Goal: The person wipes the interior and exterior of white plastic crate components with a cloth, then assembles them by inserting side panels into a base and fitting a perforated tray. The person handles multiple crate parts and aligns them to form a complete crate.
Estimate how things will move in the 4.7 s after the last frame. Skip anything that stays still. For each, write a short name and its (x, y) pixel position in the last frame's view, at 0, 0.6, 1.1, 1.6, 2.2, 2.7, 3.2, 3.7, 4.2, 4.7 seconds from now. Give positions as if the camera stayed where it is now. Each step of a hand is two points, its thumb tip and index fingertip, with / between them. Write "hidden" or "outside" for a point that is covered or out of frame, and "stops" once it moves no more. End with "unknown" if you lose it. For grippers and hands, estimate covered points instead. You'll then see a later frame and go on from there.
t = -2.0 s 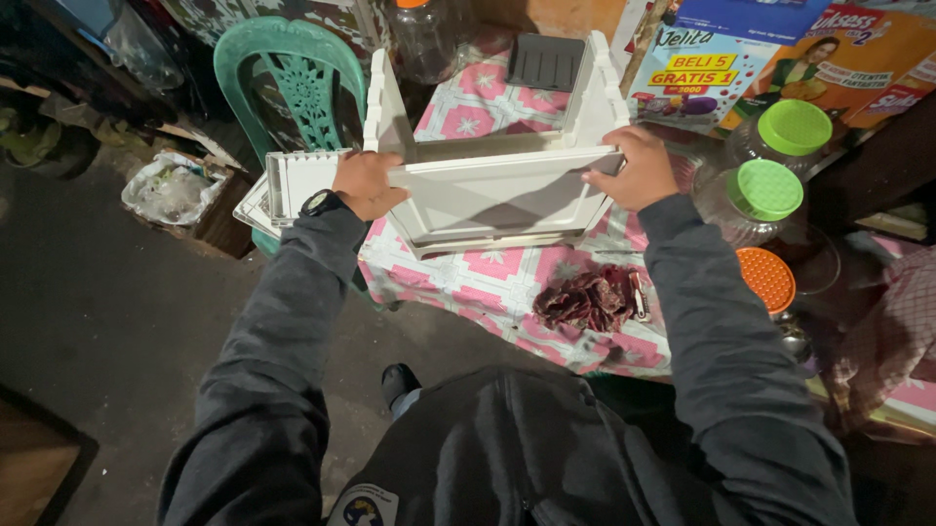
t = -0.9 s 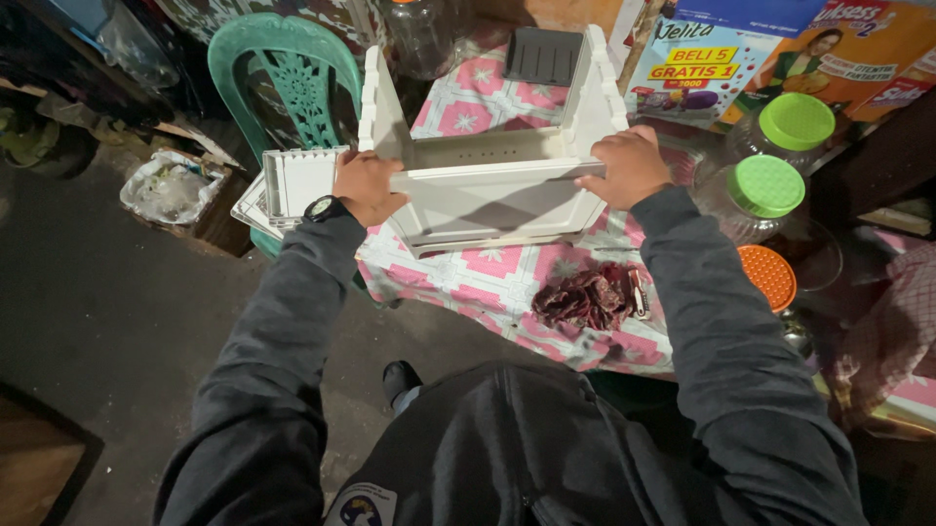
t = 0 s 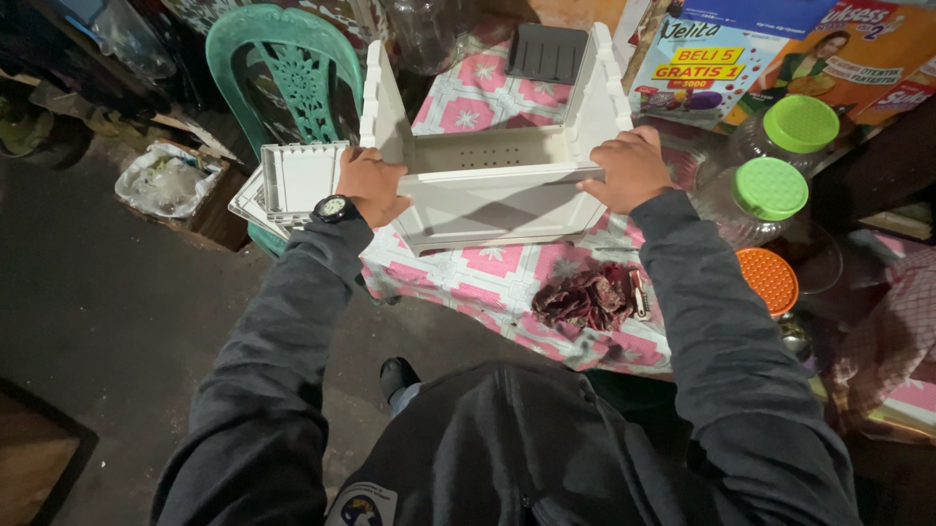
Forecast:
left hand: (408, 203)/(400, 173) (409, 204)/(402, 176) (408, 205)/(401, 178) (410, 196)/(403, 172) (352, 139)/(352, 128) (406, 154)/(385, 123) (465, 196)/(447, 182) stops
right hand: (582, 187)/(599, 168) (550, 190)/(565, 167) (506, 194)/(527, 173) (505, 191)/(527, 173) (507, 190)/(529, 171) (507, 191)/(530, 173) (674, 95)/(679, 83) (601, 85)/(603, 64) (540, 160)/(552, 165) (524, 148)/(535, 132)

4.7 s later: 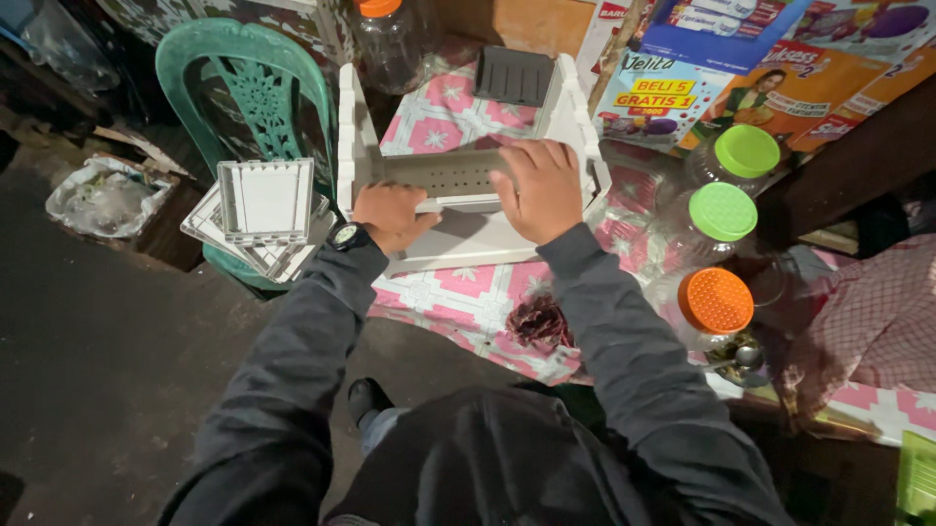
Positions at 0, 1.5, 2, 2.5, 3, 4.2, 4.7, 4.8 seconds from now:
white plastic crate with perforated base: (465, 178) (436, 168) (428, 174) (416, 174) (417, 175) (434, 172) (458, 180) (459, 179)
long white plastic crate panel: (480, 234) (455, 221) (430, 222) (395, 227) (391, 227) (450, 223) (467, 214) (467, 212)
left hand: (437, 221)/(418, 208) (423, 233)/(429, 189) (373, 180)/(373, 188) (359, 188)/(352, 198) (368, 195)/(361, 199) (398, 224)/(383, 214) (402, 222)/(391, 207) (402, 221)/(393, 207)
right hand: (497, 176)/(506, 161) (486, 187)/(496, 193) (489, 183)/(502, 195) (420, 190)/(429, 212) (414, 196)/(423, 214) (682, 174)/(654, 171) (632, 141)/(594, 147) (624, 142)/(589, 147)

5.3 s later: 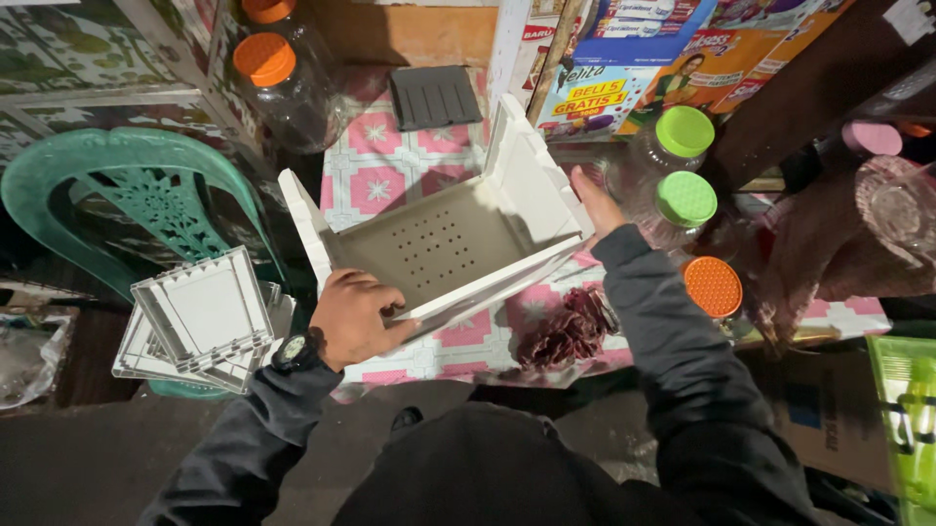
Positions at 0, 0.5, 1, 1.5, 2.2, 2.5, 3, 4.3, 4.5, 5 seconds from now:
white plastic crate with perforated base: (436, 245) (435, 252) (428, 253) (415, 248) (395, 270) (395, 279) (396, 281) (404, 272) (410, 279) (414, 283)
long white plastic crate panel: (474, 291) (469, 297) (464, 295) (428, 313) (423, 327) (440, 327) (442, 330) (479, 304) (491, 301) (491, 294)
left hand: (412, 328)/(393, 314) (408, 329)/(390, 312) (408, 327)/(389, 307) (398, 314)/(381, 315) (391, 327)/(377, 329) (395, 332)/(380, 332) (397, 334)/(382, 334) (343, 286)/(332, 272) (358, 299)/(345, 287) (369, 304)/(352, 273)
right hand: (579, 174)/(548, 185) (573, 162)/(544, 166) (558, 177)/(569, 162) (424, 314)/(431, 283) (431, 323)/(458, 284) (429, 351)/(478, 303) (413, 377)/(434, 323) (415, 336)/(425, 307) (438, 327)/(449, 299) (392, 398)/(414, 344)

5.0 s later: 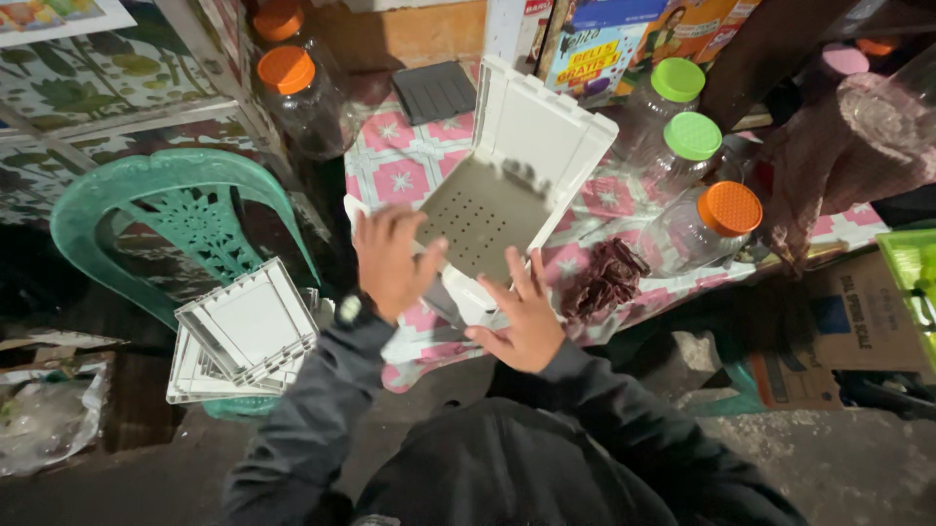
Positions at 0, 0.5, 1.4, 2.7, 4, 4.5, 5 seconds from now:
white plastic crate with perforated base: (480, 219) (471, 221) (452, 216) (443, 228) (461, 222) (466, 212) (463, 208)
long white plastic crate panel: (553, 216) (555, 194) (524, 163) (490, 149) (443, 136) stops
left hand: (441, 246)/(420, 219) (433, 268)/(406, 248) (466, 293)/(455, 275) (320, 167)/(306, 156) (301, 135)/(304, 138) (350, 129)/(340, 123) (341, 139)/(345, 124)
right hand: (474, 331)/(488, 276) (508, 307)/(508, 273) (540, 253)/(540, 231) (521, 260)/(554, 215) (576, 178)/(580, 144) (573, 124)/(575, 105) (529, 123)/(553, 82)

